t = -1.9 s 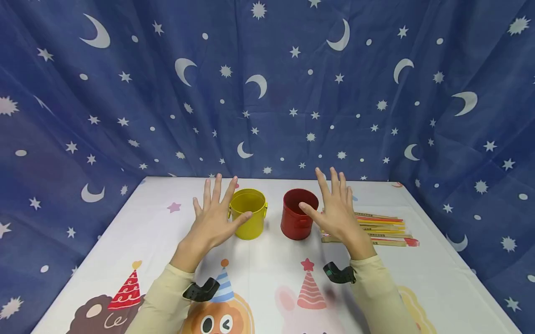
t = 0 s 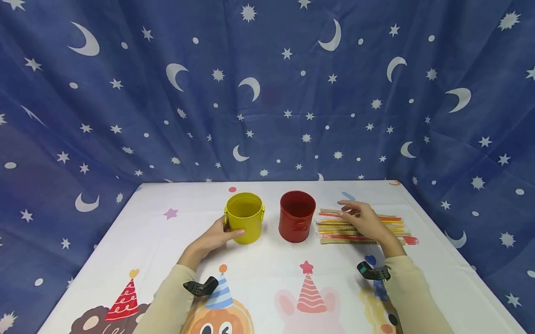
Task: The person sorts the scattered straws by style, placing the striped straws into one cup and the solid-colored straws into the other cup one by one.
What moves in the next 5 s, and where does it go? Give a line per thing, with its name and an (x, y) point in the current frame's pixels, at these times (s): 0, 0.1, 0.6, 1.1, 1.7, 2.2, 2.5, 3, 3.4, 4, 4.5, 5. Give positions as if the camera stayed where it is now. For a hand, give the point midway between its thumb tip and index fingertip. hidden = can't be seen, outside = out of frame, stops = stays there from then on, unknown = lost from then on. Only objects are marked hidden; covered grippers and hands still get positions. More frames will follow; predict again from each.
brown paper-wrapped straw: (362, 241) (362, 241) (362, 242) (363, 243) (362, 244) (359, 233) (351, 222) (345, 216) (339, 213) (327, 195) (313, 180) (294, 163)
right hand: (337, 208) (336, 213) (332, 236) (335, 241) (334, 241) (333, 227) (334, 215) (336, 203) (342, 195) (339, 178) (326, 160) (309, 146)

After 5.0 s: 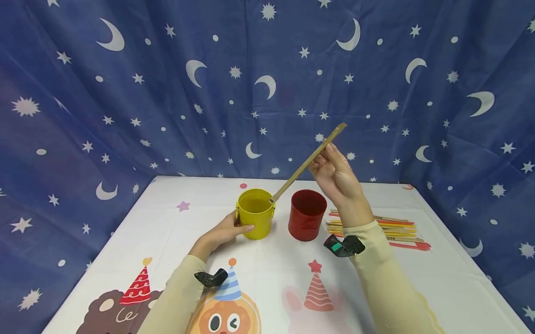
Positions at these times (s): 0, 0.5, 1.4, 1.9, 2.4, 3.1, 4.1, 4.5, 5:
brown paper-wrapped straw: (308, 161) (282, 166) (273, 190) (264, 185) stops
brown paper-wrapped straw: (376, 217) (376, 217) (376, 217) (376, 217) (376, 217) (376, 217) (365, 218) (365, 215) (369, 205)
right hand: (325, 145) (294, 148) (277, 177) (307, 180) (332, 183) (361, 202) (360, 217) (358, 213) (360, 199)

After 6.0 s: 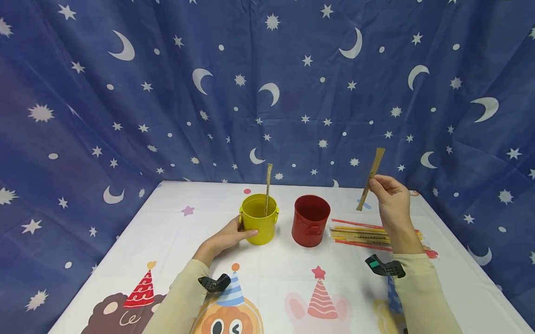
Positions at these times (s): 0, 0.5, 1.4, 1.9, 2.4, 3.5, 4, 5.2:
brown paper-wrapped straw: (370, 179) (369, 166) (286, 170) (275, 181) (276, 182) (268, 186) stops
right hand: (370, 179) (367, 166) (288, 169) (273, 183) (275, 184) (339, 184) (345, 201) (350, 228)

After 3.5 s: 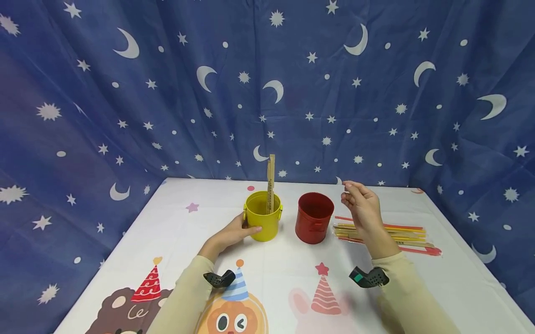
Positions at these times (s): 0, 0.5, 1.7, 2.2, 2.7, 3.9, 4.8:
brown paper-wrapped straw: (381, 234) (381, 234) (377, 233) (376, 232) (376, 234) (381, 193) (364, 196)
right hand: (343, 183) (349, 199) (354, 226) (354, 226) (354, 227) (383, 184) (368, 186)

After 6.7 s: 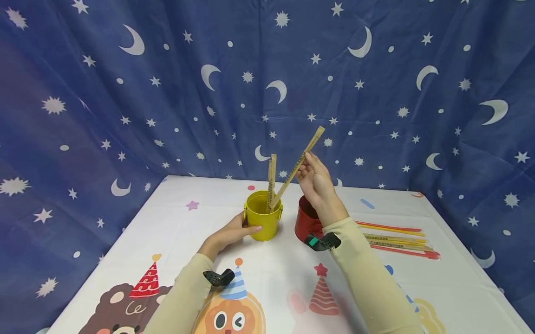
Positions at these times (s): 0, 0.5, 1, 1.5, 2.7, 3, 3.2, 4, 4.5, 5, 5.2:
brown paper-wrapped straw: (298, 167) (285, 177) (280, 183) stops
right hand: (305, 153) (287, 167) (282, 176) (291, 170) (336, 196) (351, 199) (350, 202) (361, 214) (362, 225) (364, 236) (364, 238)

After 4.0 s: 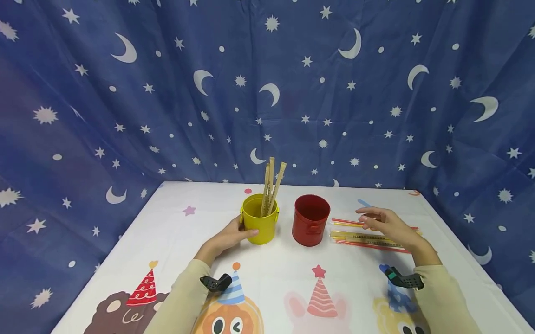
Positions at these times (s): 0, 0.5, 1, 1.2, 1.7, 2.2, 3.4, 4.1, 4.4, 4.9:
brown paper-wrapped straw: (375, 238) (375, 238) (373, 239) (373, 239) (375, 240) (376, 234) (378, 191) (383, 188) (366, 175) (311, 170)
right hand: (357, 214) (358, 225) (361, 236) (361, 238) (362, 237) (362, 229) (379, 194) (382, 188) (363, 175) (313, 170)

